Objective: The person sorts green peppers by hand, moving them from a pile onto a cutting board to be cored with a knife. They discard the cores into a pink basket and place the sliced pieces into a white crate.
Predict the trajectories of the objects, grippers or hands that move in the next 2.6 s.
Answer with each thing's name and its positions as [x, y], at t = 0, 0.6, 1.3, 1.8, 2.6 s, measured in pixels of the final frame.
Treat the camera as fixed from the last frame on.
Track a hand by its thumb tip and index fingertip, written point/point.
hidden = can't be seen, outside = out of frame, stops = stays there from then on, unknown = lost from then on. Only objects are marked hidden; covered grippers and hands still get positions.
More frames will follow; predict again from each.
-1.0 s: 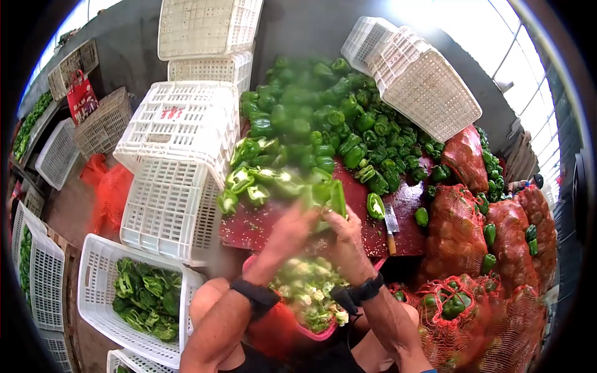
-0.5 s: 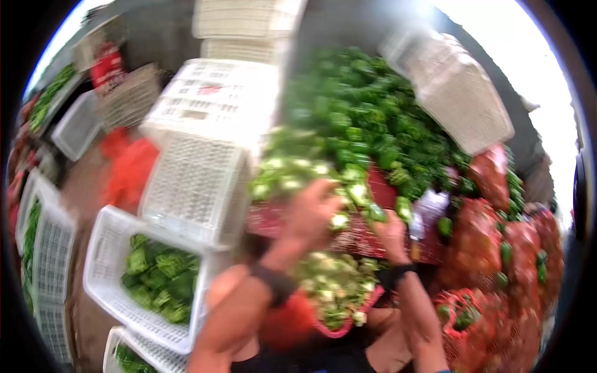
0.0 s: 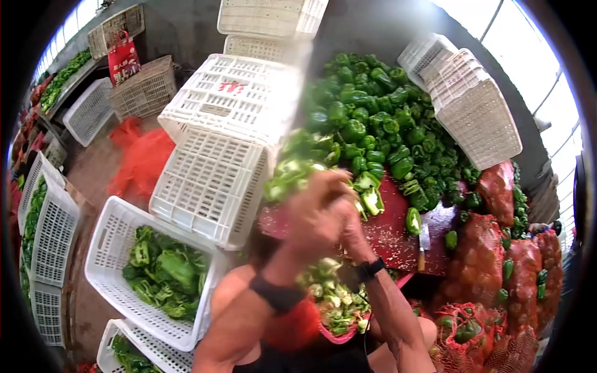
green pepper piece: hidden [339, 231] [359, 227] [359, 222] [370, 212]
left hand: [347, 197]/[348, 176] [333, 188]/[330, 182] [365, 206]/[365, 208] [373, 220]/[371, 217] [367, 206]/[372, 200]
right hand: [319, 210]/[318, 208] [338, 224]/[342, 231] [361, 227]/[365, 224] [359, 228]/[360, 226] [372, 218]/[366, 201]

